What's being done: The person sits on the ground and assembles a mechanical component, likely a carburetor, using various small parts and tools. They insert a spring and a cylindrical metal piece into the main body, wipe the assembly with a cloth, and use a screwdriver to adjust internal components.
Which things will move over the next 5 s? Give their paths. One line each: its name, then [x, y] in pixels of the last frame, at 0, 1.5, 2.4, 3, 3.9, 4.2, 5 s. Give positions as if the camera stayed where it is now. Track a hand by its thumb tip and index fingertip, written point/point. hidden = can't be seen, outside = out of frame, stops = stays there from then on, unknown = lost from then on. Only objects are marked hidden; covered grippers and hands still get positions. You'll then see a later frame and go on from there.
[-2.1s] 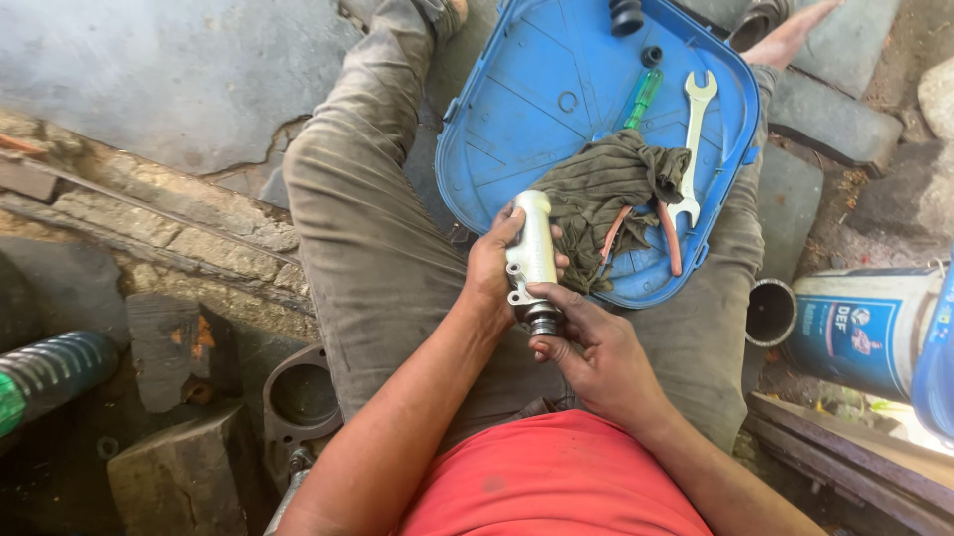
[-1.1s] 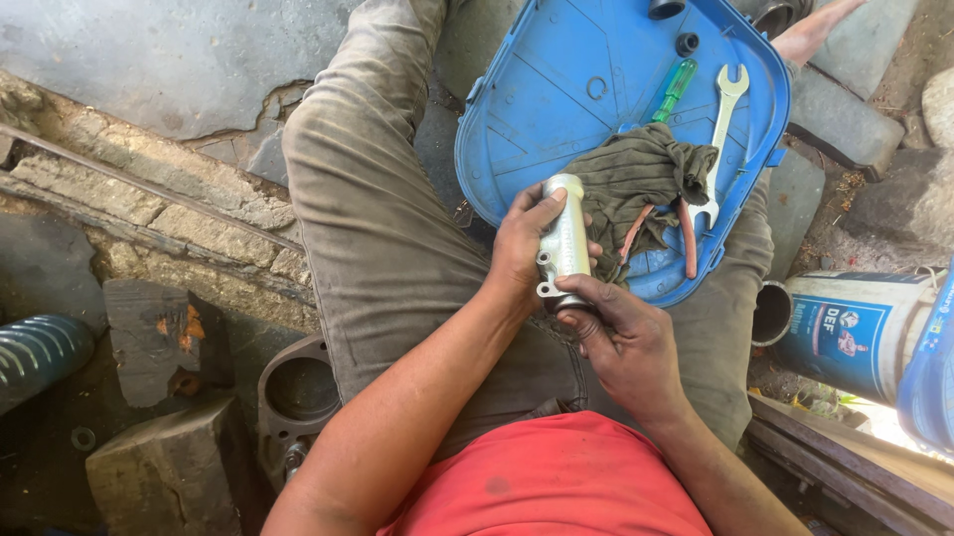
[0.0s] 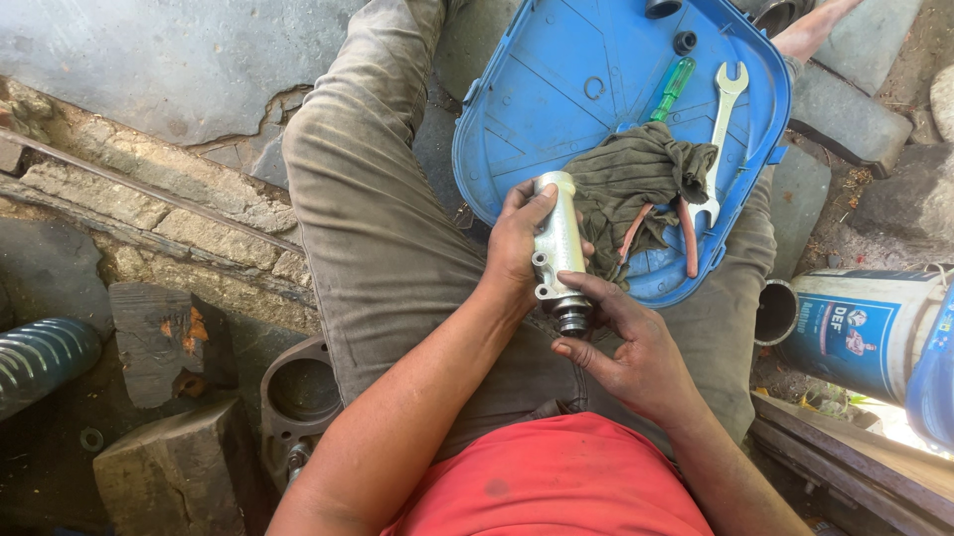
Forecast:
silver metal cylinder assembly: [558, 247] [555, 236] [553, 238] [555, 229] [556, 182] [540, 161] [535, 157]
green-handled screwdriver: [666, 101] [666, 101] [666, 101] [702, 130] [663, 329] [638, 308] [608, 273]
left hand: [551, 186]/[551, 183] [545, 193]/[542, 180] [538, 193]/[558, 188] [540, 184]/[550, 175] [549, 137]/[544, 130] [532, 117]/[543, 121] [533, 124]/[542, 125]
right hand: [553, 350]/[562, 276] [583, 307]/[568, 268] [619, 294]/[607, 237] [730, 133]/[722, 113] [666, 353]/[675, 310] [636, 328]/[646, 291] [606, 283]/[621, 259]

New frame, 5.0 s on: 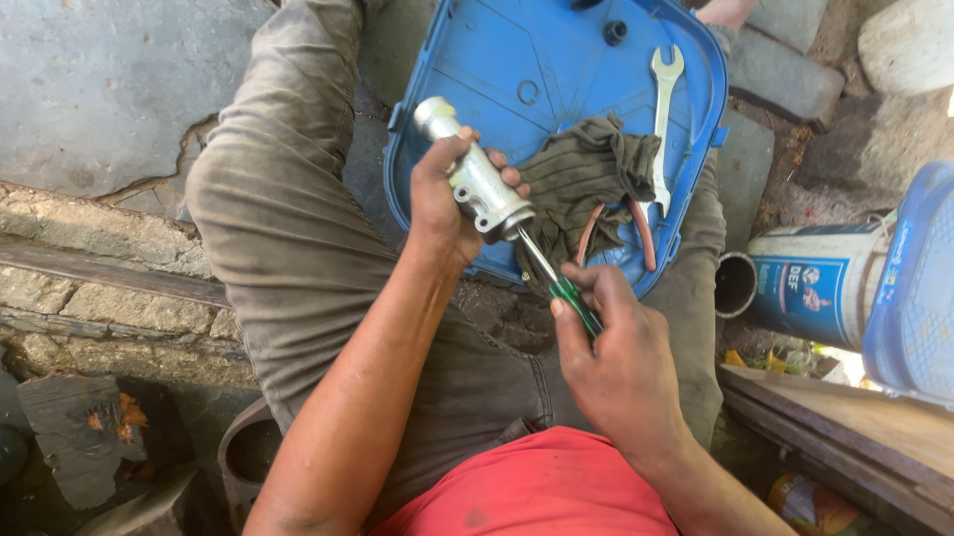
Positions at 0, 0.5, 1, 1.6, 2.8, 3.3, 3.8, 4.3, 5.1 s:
silver metal cylinder assembly: [473, 170] [483, 177] [480, 181] [471, 174] [466, 175] [461, 162] [469, 160] [397, 157] [328, 121]
green-handled screwdriver: [560, 287] [556, 268] [583, 303] [563, 278] [550, 284] [560, 264] [553, 295] [494, 301] [398, 244]
left hand: [464, 137]/[476, 134] [475, 142]/[485, 147] [467, 142]/[482, 149] [462, 135]/[472, 141] [458, 130]/[473, 140] [452, 118]/[467, 128] [421, 111]/[471, 122] [366, 106]/[365, 82] [285, 67]/[321, 78]
right hand: [557, 301]/[570, 274] [551, 283]/[568, 261] [582, 337]/[591, 292] [557, 315]/[562, 290] [540, 315]/[551, 287] [553, 279]/[564, 255] [582, 296]/[555, 291] [497, 331]/[511, 295] [404, 292]/[393, 238]

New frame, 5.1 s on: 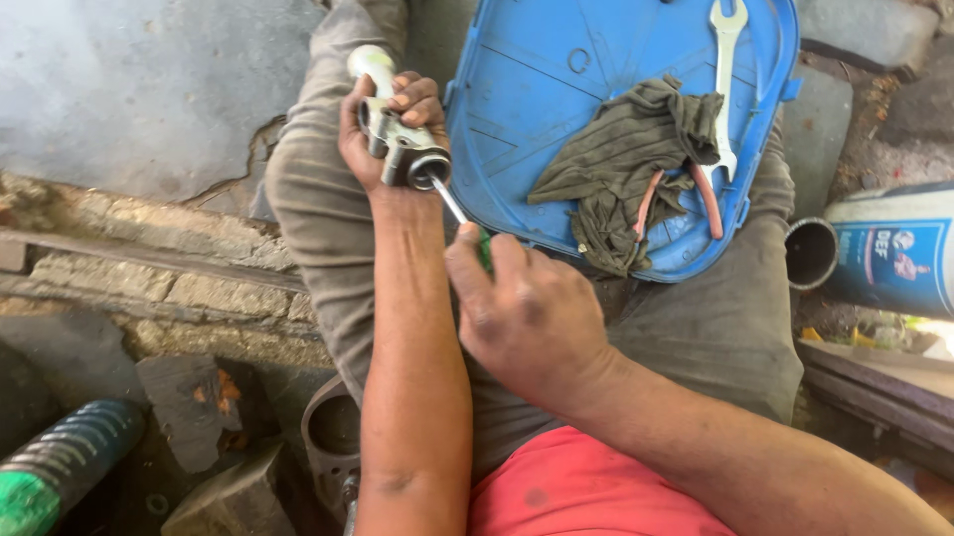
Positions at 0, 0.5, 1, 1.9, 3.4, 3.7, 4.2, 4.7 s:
green-handled screwdriver: [471, 231] [472, 199] [462, 212] [469, 230] [478, 245] [479, 239] [462, 200] [456, 198]
left hand: [356, 76]/[387, 82] [369, 75]/[407, 87] [354, 71]/[374, 56] [357, 69]/[392, 78] [352, 74]/[399, 81] [356, 74]/[400, 85] [375, 70]/[410, 84] [374, 66]/[399, 77]
right hand: [478, 277]/[466, 226] [462, 228]/[461, 196] [471, 267]/[471, 215] [478, 280]/[471, 230] [480, 298]/[476, 242] [481, 282]/[481, 239] [454, 227]/[458, 192] [448, 227]/[452, 192]

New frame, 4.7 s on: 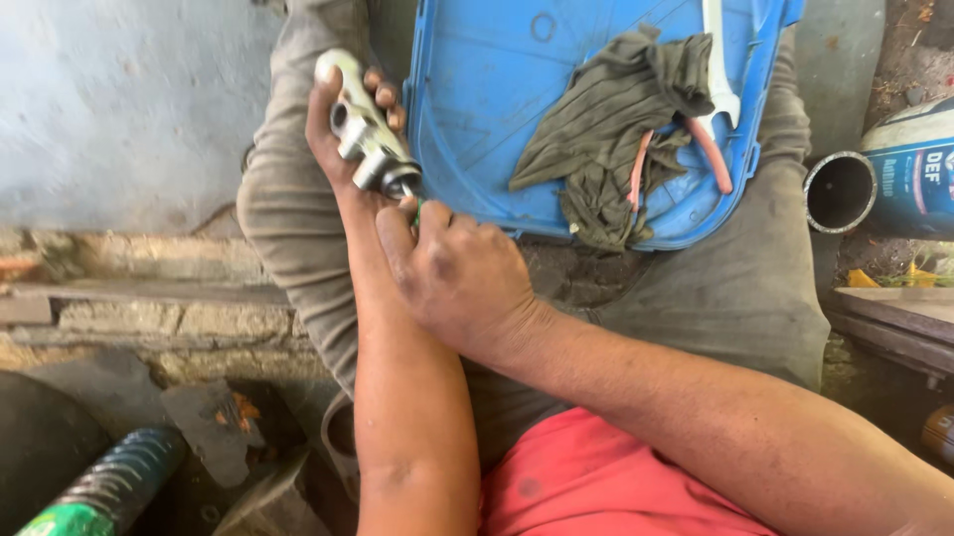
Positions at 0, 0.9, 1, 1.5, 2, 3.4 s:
green-handled screwdriver: [414, 207] [472, 266] [482, 274] [460, 238] [443, 219] [417, 206]
left hand: [323, 70]/[352, 76] [301, 80]/[337, 84] [303, 81]/[336, 84] [307, 82]/[338, 87] [309, 83]/[336, 87] [328, 82]/[351, 96]
right hand: [412, 239]/[409, 202] [482, 325]/[471, 266] [491, 333]/[484, 273] [469, 293]/[459, 235] [465, 278]/[454, 224] [411, 241]/[408, 202]

